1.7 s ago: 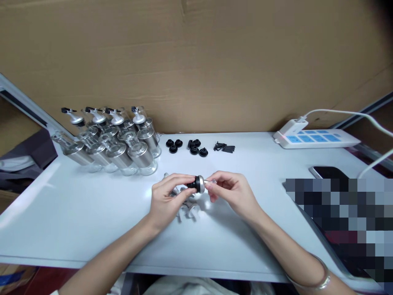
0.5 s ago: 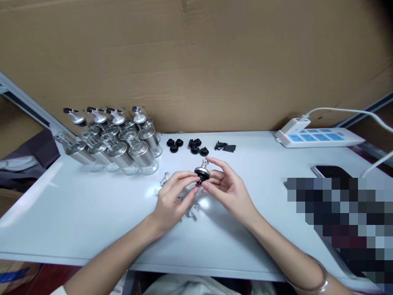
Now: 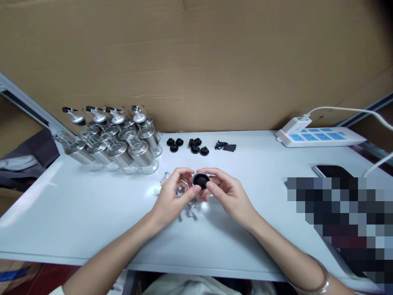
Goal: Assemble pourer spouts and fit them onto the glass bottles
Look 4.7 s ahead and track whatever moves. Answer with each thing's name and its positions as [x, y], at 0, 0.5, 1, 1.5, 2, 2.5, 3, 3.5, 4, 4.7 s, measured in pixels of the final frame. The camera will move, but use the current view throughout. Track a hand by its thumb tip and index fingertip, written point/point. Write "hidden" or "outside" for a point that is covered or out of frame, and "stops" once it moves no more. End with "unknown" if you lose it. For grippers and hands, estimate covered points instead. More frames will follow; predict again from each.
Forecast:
silver pourer spout with black stopper: [201, 180] [200, 186] [198, 190] [198, 192] [198, 193] [200, 191] [199, 189] [200, 181] stops
left hand: [198, 186]/[195, 176] [197, 192]/[194, 181] [196, 199]/[192, 188] [196, 202]/[191, 191] [195, 203]/[190, 193] [198, 195]/[196, 186] [198, 196]/[196, 189] [197, 191]/[204, 185] [200, 193]/[203, 180] [197, 190]/[202, 179]
right hand: [204, 182]/[197, 175] [202, 191]/[194, 179] [200, 198]/[193, 185] [202, 201]/[193, 189] [203, 202]/[194, 191] [202, 197]/[198, 188] [204, 199]/[198, 187] [197, 193]/[197, 183] [201, 187]/[191, 181] [212, 162]/[205, 162]

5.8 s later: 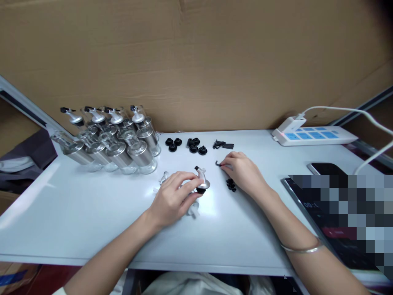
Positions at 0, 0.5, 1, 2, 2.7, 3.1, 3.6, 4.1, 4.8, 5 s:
black plastic spout lever: [220, 164] [211, 162] [213, 163] [211, 173] [210, 171] [211, 172] [212, 173] [209, 170] [204, 166] [204, 165]
right hand: [224, 166]/[221, 167] [216, 166]/[209, 162] [211, 168]/[214, 163] [211, 173]/[213, 178] [210, 169]/[211, 176] [212, 169]/[209, 173] [213, 170]/[208, 172] [212, 169]/[207, 170] [211, 175]/[206, 171] [212, 174]/[208, 172]

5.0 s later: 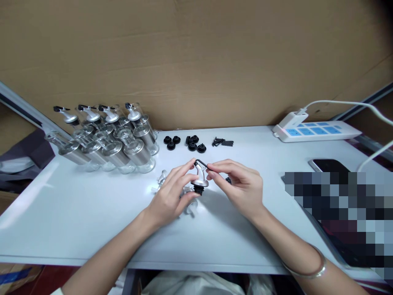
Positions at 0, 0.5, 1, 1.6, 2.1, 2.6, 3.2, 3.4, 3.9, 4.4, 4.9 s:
silver pourer spout with black stopper: [200, 182] [197, 180] [197, 181] [197, 179] [195, 177] [194, 175] [196, 178] [196, 180] [196, 177] [201, 169] [208, 164]
black plastic spout lever: [201, 164] [198, 163] [198, 164] [197, 165] [195, 161] [194, 160] [192, 170] [192, 171] [195, 164] [204, 156] [212, 150]
left hand: [197, 193]/[200, 178] [194, 192]/[197, 177] [196, 193]/[198, 177] [196, 192]/[196, 177] [192, 187]/[194, 176] [193, 186]/[193, 173] [190, 180]/[194, 178] [191, 180]/[194, 180] [187, 183]/[201, 176] [141, 148]/[118, 130] [132, 137]/[125, 128]
right hand: [210, 173]/[205, 170] [200, 186]/[202, 169] [201, 185]/[198, 166] [201, 182]/[197, 170] [197, 189]/[198, 168] [199, 188]/[198, 167] [201, 177]/[195, 176] [201, 176]/[196, 177] [196, 183]/[197, 174] [203, 171]/[200, 171] [212, 165]/[209, 164]

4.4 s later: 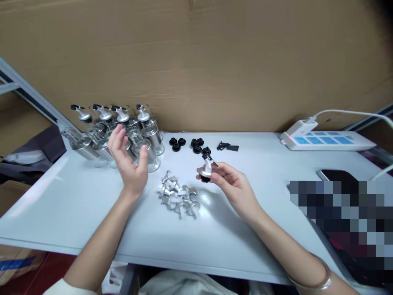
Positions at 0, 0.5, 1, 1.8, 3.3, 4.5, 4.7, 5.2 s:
silver pourer spout with black stopper: [206, 171] [213, 167] [243, 155] [264, 161] [250, 167] [243, 173] stops
black plastic spout lever: [209, 158] [217, 153] [254, 144] [283, 143] [259, 148] [254, 161] [250, 164] [247, 164]
glass bottle with steel sleeve: [145, 154] [145, 154] [180, 160] [229, 187] [229, 192] stops
left hand: [149, 147]/[129, 130] [141, 136]/[134, 128] [184, 145]/[181, 119] [241, 183]/[239, 163] [251, 189]/[249, 177] [252, 191]/[250, 178] [253, 190]/[249, 176] [242, 168]/[252, 171]
right hand: [208, 173]/[205, 173] [217, 168]/[214, 167] [246, 158]/[244, 161] [278, 171]/[258, 155] [261, 169]/[255, 169] [246, 175]/[249, 175] [247, 178]/[249, 178] [246, 180]/[232, 162]

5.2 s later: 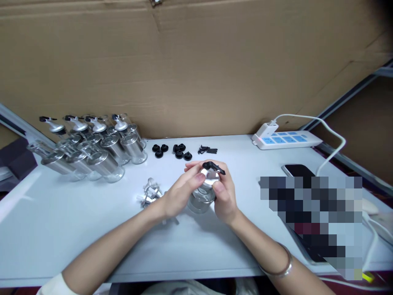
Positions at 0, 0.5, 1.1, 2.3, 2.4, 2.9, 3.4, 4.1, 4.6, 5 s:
silver pourer spout with black stopper: [210, 178] [209, 181] [214, 178] [114, 139] stops
black plastic spout lever: [214, 167] [211, 171] [219, 169] [109, 130] [111, 132] [108, 134] stops
glass bottle with steel sleeve: [201, 197] [201, 198] [205, 198] [123, 164] [125, 165] [128, 163] stops
bare silver pourer spout: hidden hidden hidden hidden hidden hidden hidden [175, 198] [176, 191] [184, 193]
left hand: [208, 171]/[221, 173] [204, 173]/[216, 170] [221, 191]/[221, 171] [131, 148]/[111, 136] [132, 148]/[111, 138] [126, 150]/[93, 134] [168, 182]/[175, 185] [179, 194]/[175, 198] [182, 196]/[180, 188] [187, 211]/[188, 193]
right hand: [212, 182]/[202, 166] [213, 185]/[204, 176] [222, 195]/[227, 165] [217, 177]/[217, 163] [217, 177]/[216, 163] [207, 173]/[202, 167] [180, 195]/[175, 194] [183, 198]/[178, 197] [184, 185]/[180, 185] [190, 182]/[183, 182]

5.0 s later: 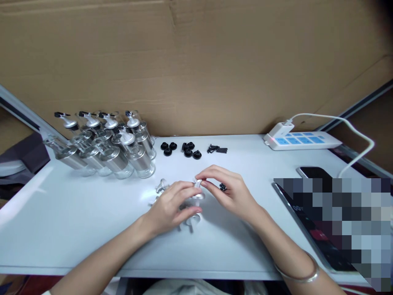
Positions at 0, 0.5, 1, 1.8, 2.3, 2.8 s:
small black nozzle tip: hidden hidden [223, 181] [221, 174] [208, 178] [207, 182]
right hand: [203, 181]/[196, 181] [207, 180]/[201, 182] [232, 182]/[223, 183] [218, 178]/[224, 178] [206, 182]/[205, 175] [207, 186]/[206, 182]

